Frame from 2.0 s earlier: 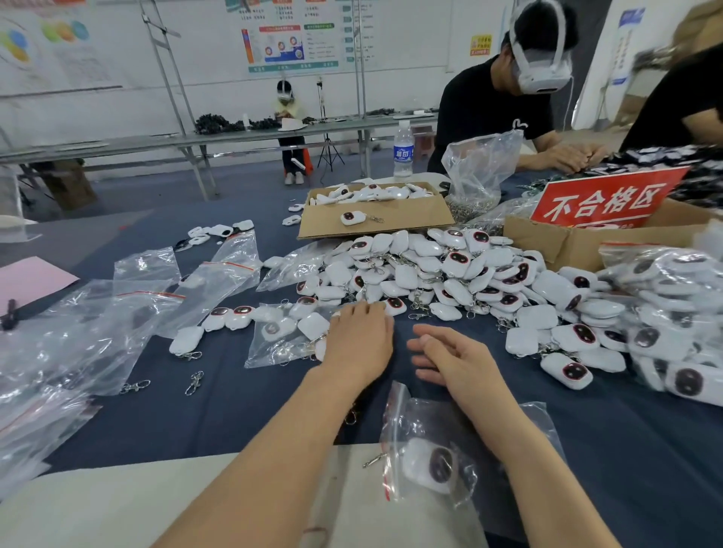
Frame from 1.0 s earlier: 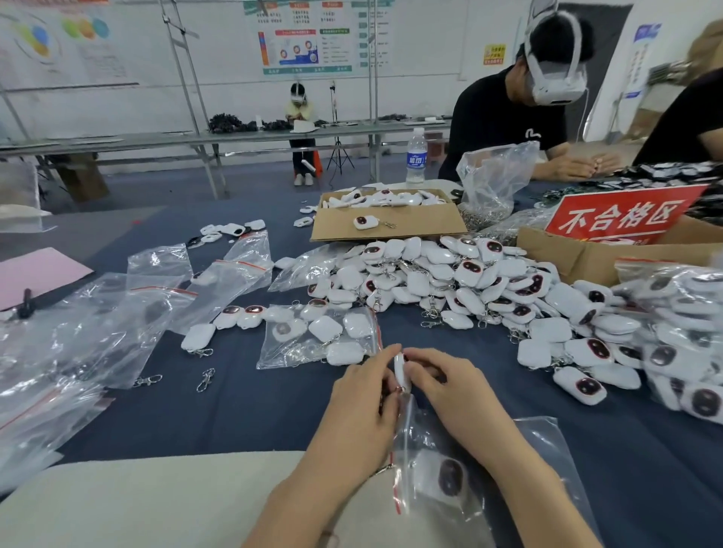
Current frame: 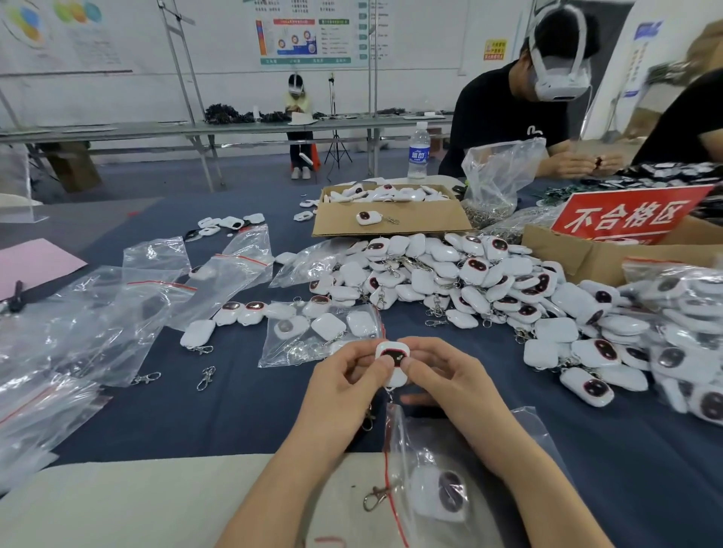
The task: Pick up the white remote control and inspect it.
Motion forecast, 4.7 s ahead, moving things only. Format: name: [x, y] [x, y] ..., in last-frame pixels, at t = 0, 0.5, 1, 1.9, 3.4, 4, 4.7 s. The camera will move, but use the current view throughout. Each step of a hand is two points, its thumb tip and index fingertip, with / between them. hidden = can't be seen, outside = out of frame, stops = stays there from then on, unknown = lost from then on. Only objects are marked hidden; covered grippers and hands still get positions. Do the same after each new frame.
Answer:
white keychain remote control: [392, 363] [394, 362] [393, 363] [396, 359] [397, 355] [396, 357] [404, 355]
right hand: [401, 360]/[394, 343] [402, 358]/[396, 343] [402, 355]/[393, 346] [407, 351]/[399, 341] [412, 352]/[403, 339] [409, 348]/[406, 348] [418, 356]/[420, 322]

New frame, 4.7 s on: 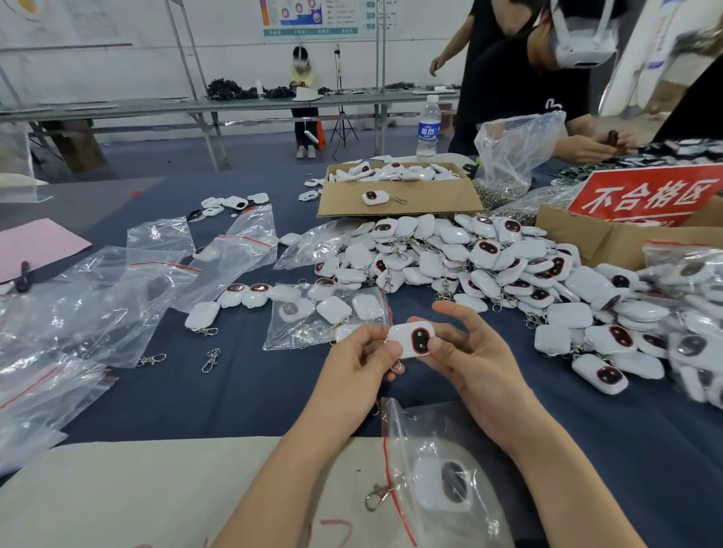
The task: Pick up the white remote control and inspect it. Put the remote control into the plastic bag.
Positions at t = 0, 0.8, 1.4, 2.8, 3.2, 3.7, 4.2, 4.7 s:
clear zip bag with red seal: [458, 469] [458, 469] [475, 436] [442, 425] stops
white keychain remote control: [411, 339] [385, 329] [406, 357] [408, 405] stops
left hand: [394, 342]/[403, 336] [364, 324]/[374, 316] [387, 340]/[403, 333] [401, 285]/[394, 270] [398, 273]/[391, 279] [401, 320]/[393, 301] [397, 333]/[406, 314] [398, 334]/[405, 318]
right hand: [425, 340]/[428, 306] [388, 351]/[390, 375] [437, 325]/[437, 341] [456, 314]/[440, 310] [457, 315]/[442, 308] [414, 328]/[418, 322] [407, 333]/[407, 326] [403, 335]/[406, 331]

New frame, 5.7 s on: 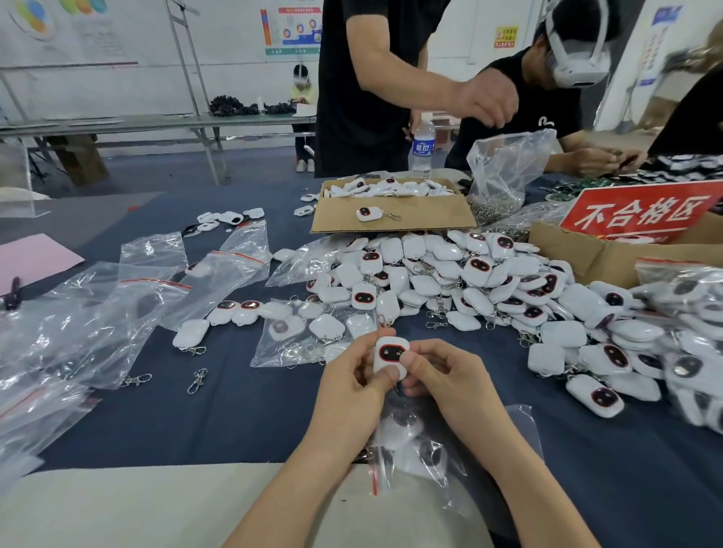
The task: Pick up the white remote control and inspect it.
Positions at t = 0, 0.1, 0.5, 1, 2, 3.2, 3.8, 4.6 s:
left hand: [395, 368]/[400, 334] [394, 370]/[402, 336] [396, 364]/[395, 335] [394, 366]/[398, 356] [395, 370]/[396, 343] [398, 351]/[404, 337] [386, 349]/[401, 345] [366, 335]/[389, 349]

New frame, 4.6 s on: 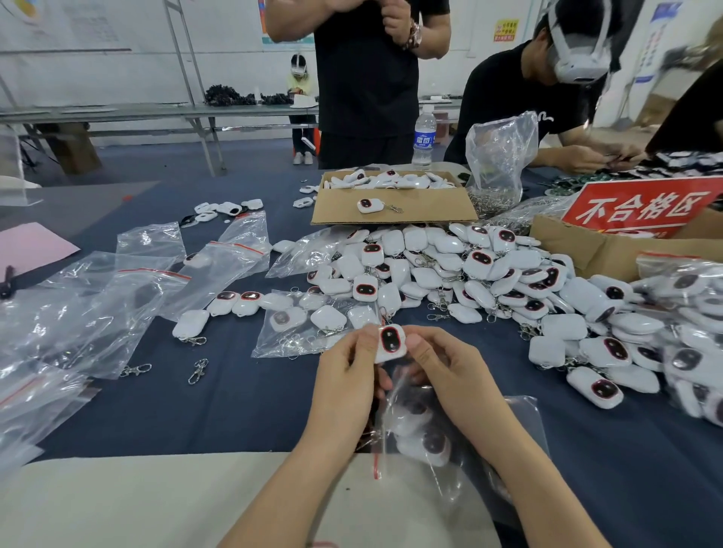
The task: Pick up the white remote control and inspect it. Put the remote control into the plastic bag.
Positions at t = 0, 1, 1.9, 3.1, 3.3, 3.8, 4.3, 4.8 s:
clear zip bag with red seal: [438, 438] [461, 438] [437, 438] stops
white keychain remote control: [365, 287] [365, 287] [369, 287] [390, 355] [391, 356] [395, 355] [393, 355] [388, 358]
left hand: [370, 325]/[392, 340] [397, 388]/[424, 376] [369, 279]/[347, 303] [385, 345]/[397, 344] [386, 346]/[399, 347] [394, 351]/[406, 342] stops
right hand: [407, 337]/[398, 332] [415, 357]/[393, 350] [467, 318]/[453, 309] [399, 348]/[391, 335] [399, 349]/[393, 335] [403, 342]/[397, 336] [402, 344]/[397, 336] [395, 359]/[390, 344]

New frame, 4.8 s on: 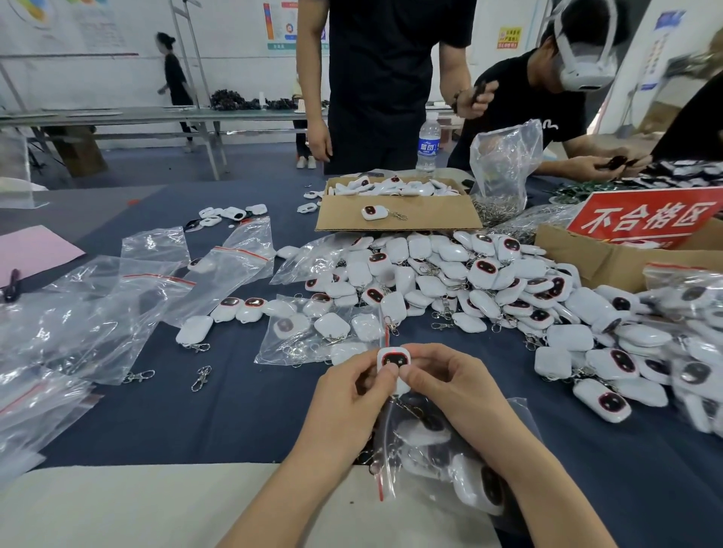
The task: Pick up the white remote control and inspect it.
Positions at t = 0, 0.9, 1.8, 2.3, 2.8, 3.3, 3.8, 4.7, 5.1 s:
clear zip bag with red seal: [443, 454] [443, 454] [443, 454] [443, 454] [443, 454] [443, 454] [443, 454] [458, 459] [476, 455]
white keychain remote control: [393, 368] [393, 363] [402, 360] [397, 361] [390, 356] [392, 351] [403, 361] [370, 433] hidden
left hand: [395, 363]/[408, 357] [397, 371]/[406, 350] [398, 357]/[400, 342] [391, 365]/[397, 349] [380, 353]/[391, 335] [386, 348]/[397, 338] [390, 354]/[412, 346] [356, 411]/[366, 401] [385, 448]/[418, 467]
right hand: [400, 369]/[395, 354] [402, 366]/[396, 347] [411, 367]/[408, 356] [402, 368]/[398, 346] [401, 365]/[391, 332] [397, 368]/[392, 323] [408, 359]/[406, 344] [390, 376]/[378, 361] [391, 371]/[382, 356]

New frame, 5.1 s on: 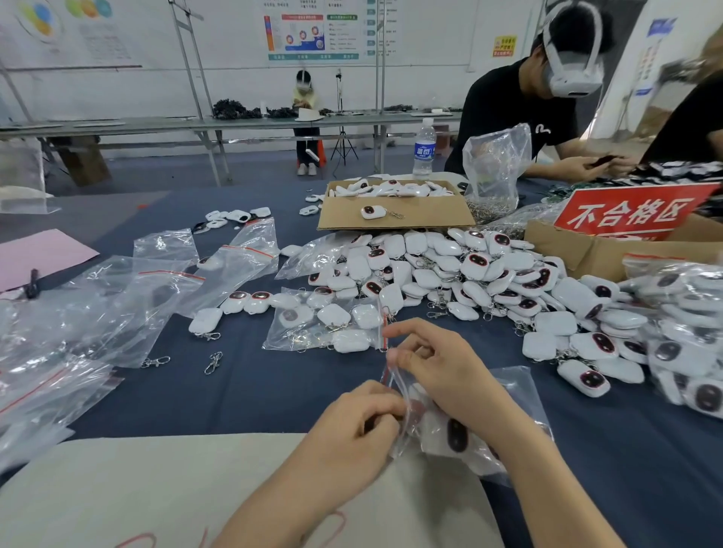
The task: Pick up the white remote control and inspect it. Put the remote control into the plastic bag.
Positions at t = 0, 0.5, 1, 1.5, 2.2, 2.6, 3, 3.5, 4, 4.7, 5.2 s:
clear zip bag with red seal: [463, 420] [440, 418] stops
white keychain remote control: [350, 340] [350, 340] [350, 340] [352, 338] [405, 339] [399, 336] [403, 340] [405, 341] [410, 340] [408, 340] [404, 331]
left hand: [383, 418]/[412, 433] [319, 375]/[332, 357] [349, 346]/[339, 328] [362, 345]/[335, 340] [412, 338]/[412, 333] [393, 330]/[403, 324] [400, 332]/[410, 343] [405, 331]/[410, 343] [407, 331]/[423, 333] [409, 349]/[419, 333] [398, 337]/[401, 326]
right hand: [388, 351]/[379, 337] [428, 330]/[415, 316] [440, 330]/[428, 320] [443, 327]/[432, 317] [413, 329]/[401, 321] [402, 347]/[401, 339] [414, 332]/[409, 327] [411, 338]/[410, 328] [414, 334]/[411, 326] [416, 341]/[412, 332] [417, 333]/[412, 317]

